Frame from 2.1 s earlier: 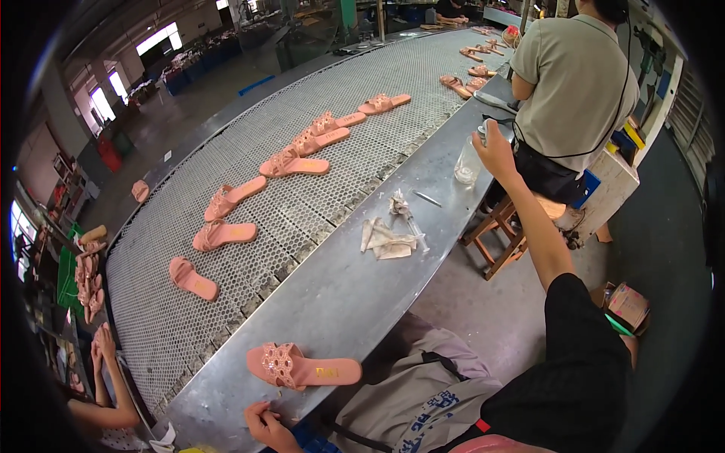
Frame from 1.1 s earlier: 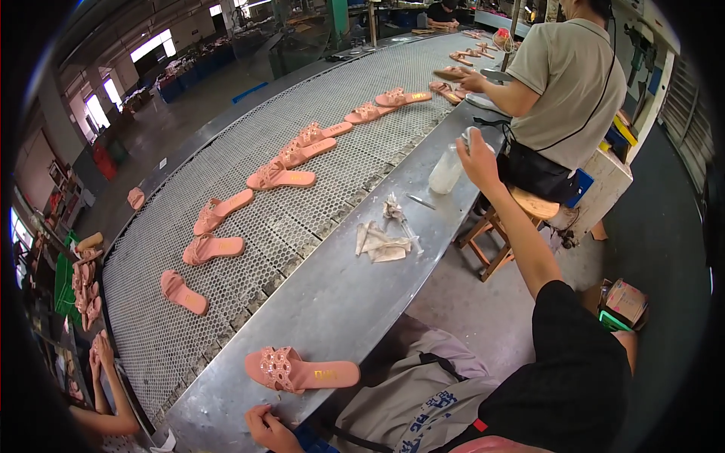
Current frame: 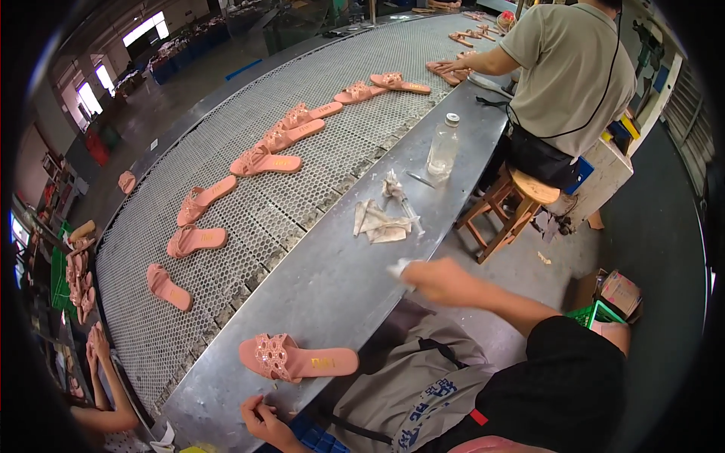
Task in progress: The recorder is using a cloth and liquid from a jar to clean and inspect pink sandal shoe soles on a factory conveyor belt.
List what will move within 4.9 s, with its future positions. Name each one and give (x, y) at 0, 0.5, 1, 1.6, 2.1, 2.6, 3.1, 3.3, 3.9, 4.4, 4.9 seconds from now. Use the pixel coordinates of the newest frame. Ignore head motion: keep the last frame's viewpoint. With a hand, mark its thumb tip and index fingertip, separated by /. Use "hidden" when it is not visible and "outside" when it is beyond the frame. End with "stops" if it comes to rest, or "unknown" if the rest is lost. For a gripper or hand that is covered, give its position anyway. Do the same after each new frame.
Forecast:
white wiping cloth: (400, 270) (361, 387) (353, 358) (363, 345) (372, 334) (343, 343) (325, 343) (340, 341) (340, 339) (340, 337) (330, 339)
pink sandal with cutout strap: (298, 359) (298, 359) (298, 359) (298, 359) (305, 355) (306, 357) (307, 356) (311, 357) (312, 354) (311, 354) hidden
left hand: (258, 403)/(259, 398) (343, 411)/(327, 397) (367, 388)/(362, 382) (256, 378)/(244, 363) (268, 330)/(270, 323) (275, 332)/(274, 324) (279, 329)/(277, 322) stops
right hand: (414, 282)/(401, 277) (380, 404)/(367, 398) (357, 370)/(347, 359) (381, 348)/(354, 343) (396, 338)/(366, 338) (364, 347)/(352, 345) (351, 346)/(336, 344) (368, 340)/(347, 344) (362, 345)/(350, 342) (363, 344)/(346, 342) (354, 345)/(346, 341)

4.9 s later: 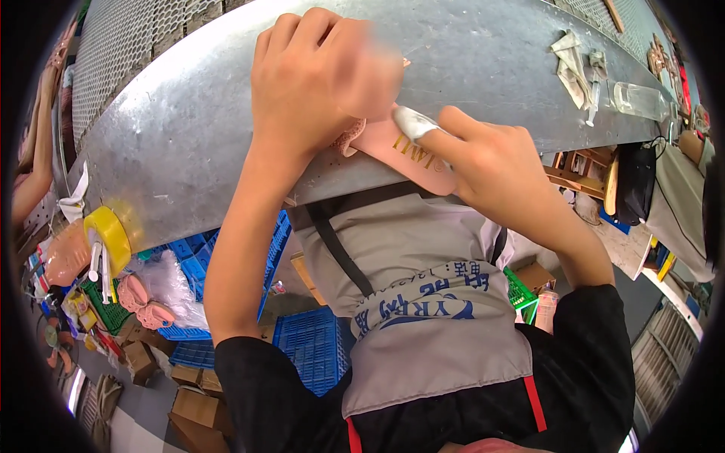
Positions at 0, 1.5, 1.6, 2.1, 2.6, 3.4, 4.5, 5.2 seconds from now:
white wiping cloth: (415, 122) (419, 121) (401, 115) (485, 214) (490, 190) (458, 118) (488, 90) (452, 71)
pink sandal with cutout strap: hidden (371, 119) (362, 116) (356, 116) (335, 95) (365, 84) (365, 84) (347, 57)
right hand: (440, 157)/(436, 144) (457, 153)/(438, 136) (442, 145)/(430, 131) (491, 228)/(486, 212) (491, 205)/(488, 187) (472, 148)/(458, 127) (493, 77)/(483, 62) (467, 68)/(459, 51)

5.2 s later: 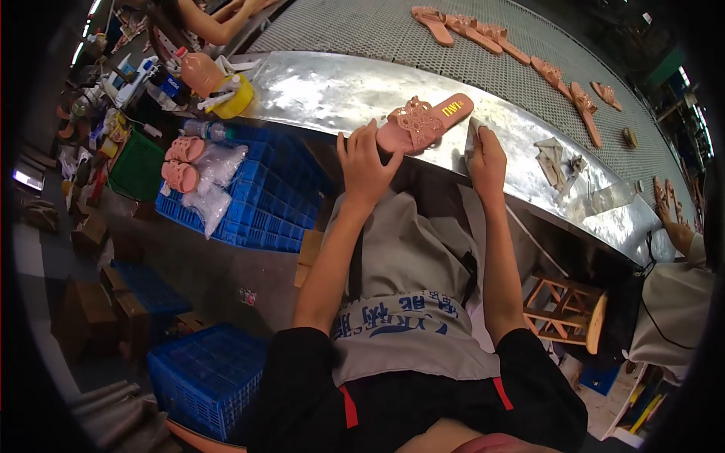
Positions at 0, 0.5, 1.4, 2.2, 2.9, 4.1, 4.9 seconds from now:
white wiping cloth: (471, 139) (520, 167) (448, 210) (445, 204) (453, 211) (453, 188) (454, 188)
pink sandal with cutout strap: (424, 125) (397, 152) (407, 254) (410, 255) (411, 252) (415, 254) (418, 253)
left hand: (401, 153)/(374, 122) (359, 120)/(337, 99) (422, 192)/(422, 194) (425, 190)/(428, 195) (426, 187)/(431, 192) stops
right hand: (479, 138)/(478, 130) (532, 161)/(532, 145) (447, 220)/(443, 212) (451, 220)/(444, 202) (461, 225)/(450, 209) (453, 198)/(452, 188) (452, 198)/(452, 188)

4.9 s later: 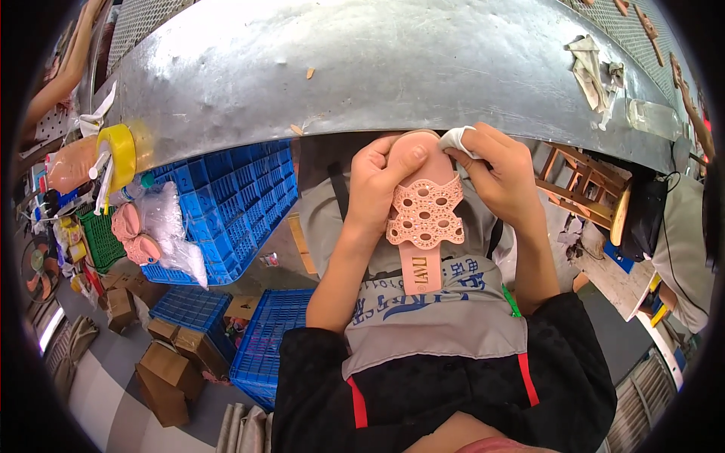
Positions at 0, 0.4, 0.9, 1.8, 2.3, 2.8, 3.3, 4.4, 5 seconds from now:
white wiping cloth: (457, 140) (457, 140) (462, 146) (462, 144) (499, 135) (467, 129) (439, 159) (462, 135) (446, 154)
pink sandal with cutout strap: (424, 208) (424, 211) (420, 213) (419, 218) (419, 216) (416, 222) (409, 229) stops
right hand: (457, 156)/(454, 143) (457, 156)/(455, 145) (460, 160)/(457, 147) (462, 158)/(456, 146) (485, 147)/(485, 138) (460, 147)/(459, 126) (463, 162)/(454, 153) (472, 157)/(459, 133) (471, 150)/(467, 143)

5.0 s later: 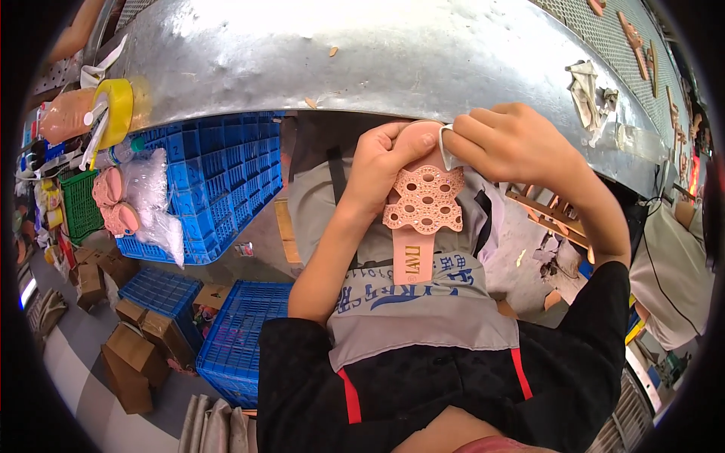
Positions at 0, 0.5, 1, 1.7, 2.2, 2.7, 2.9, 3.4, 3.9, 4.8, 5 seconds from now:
white wiping cloth: (447, 147) (456, 78) (497, 120) (499, 92) (494, 85) (508, 84) (499, 82) (500, 97) (493, 84) (476, 132) (512, 122)
pink sandal with cutout strap: (421, 199) (423, 199) (423, 192) (381, 265) (351, 285) (317, 271) (195, 260) (104, 191) (104, 181) stops
left hand: (430, 134)/(436, 133) (431, 141)/(433, 136) (416, 134)/(425, 144) (422, 162)/(389, 149) (348, 206)/(376, 178) (270, 243)/(279, 226) (151, 284)/(153, 271) (102, 189)/(100, 187) (365, 186)/(370, 167) (468, 84)/(463, 89) (504, 62)/(499, 70)
right hand: (471, 146)/(470, 138) (458, 91)/(453, 71) (485, 130)/(479, 116) (479, 83)/(490, 102) (473, 78)/(487, 96) (486, 75)/(491, 91) (481, 72)/(488, 89) (480, 81)/(492, 102) (481, 86)/(483, 72) (483, 167)/(473, 158) (520, 155)/(512, 141)

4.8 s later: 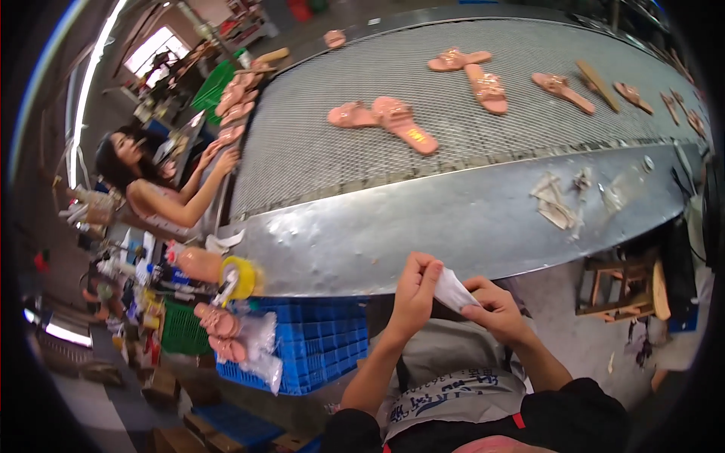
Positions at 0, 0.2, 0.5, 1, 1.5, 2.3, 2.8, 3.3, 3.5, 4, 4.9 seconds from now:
clear plastic bottle with white cap: (625, 187) (625, 187) (625, 187) (625, 187) (623, 267) (537, 329) (543, 326) (620, 276) (649, 200) (634, 183) (645, 186)
white wiping cloth: (453, 291) (479, 273) (552, 293) (626, 283) (627, 309) (568, 304) (563, 302) (615, 305) (583, 323) (541, 379) (496, 96)
left hand: (437, 263)/(439, 266) (462, 233)/(464, 239) (557, 257)/(553, 264) (634, 193)/(621, 155) (623, 292)/(625, 244) (551, 334)/(537, 317) (554, 337)/(534, 317) (617, 306)/(616, 257) (649, 234)/(646, 182) (634, 210)/(620, 167) (475, 157)/(462, 146)
right hand: (463, 312)/(459, 309) (488, 294)/(481, 287) (576, 285)/(548, 287) (635, 281)/(631, 276) (632, 308)/(631, 293) (570, 309)/(562, 302) (567, 307)/(558, 299) (617, 297)/(614, 290) (590, 309)/(586, 306) (548, 370)/(547, 367) (493, 98)/(489, 99)

